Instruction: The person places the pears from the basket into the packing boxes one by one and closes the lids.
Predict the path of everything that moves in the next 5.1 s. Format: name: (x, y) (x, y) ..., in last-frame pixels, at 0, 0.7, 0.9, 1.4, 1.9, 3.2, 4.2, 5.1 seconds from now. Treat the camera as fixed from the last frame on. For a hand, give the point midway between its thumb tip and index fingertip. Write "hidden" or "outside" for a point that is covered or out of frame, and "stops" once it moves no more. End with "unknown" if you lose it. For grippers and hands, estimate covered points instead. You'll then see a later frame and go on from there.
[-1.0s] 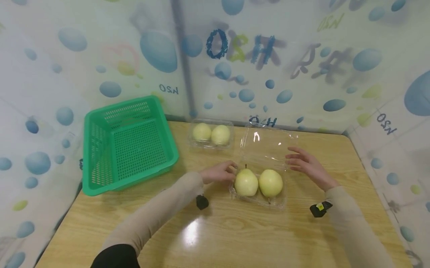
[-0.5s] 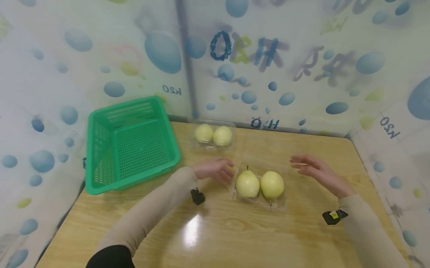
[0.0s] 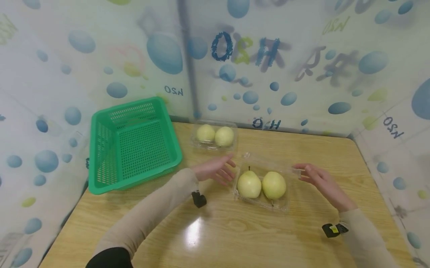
left hand: (231, 161) (237, 177) (237, 182) (237, 184) (237, 185) (234, 180) stops
right hand: (296, 168) (285, 185) (283, 186) (289, 186) (286, 200) (287, 196) (286, 197) (286, 191)

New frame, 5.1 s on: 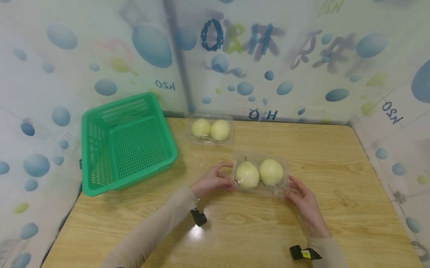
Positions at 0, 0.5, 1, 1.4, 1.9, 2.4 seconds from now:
clear plastic clamshell box with two pears: (260, 175) (261, 171) (260, 170) (260, 170) (260, 161) (260, 149)
left hand: (230, 174) (230, 169) (221, 165) (208, 166) (202, 168) (196, 169)
right hand: (284, 183) (286, 177) (271, 177) (261, 176) (261, 167) (261, 153)

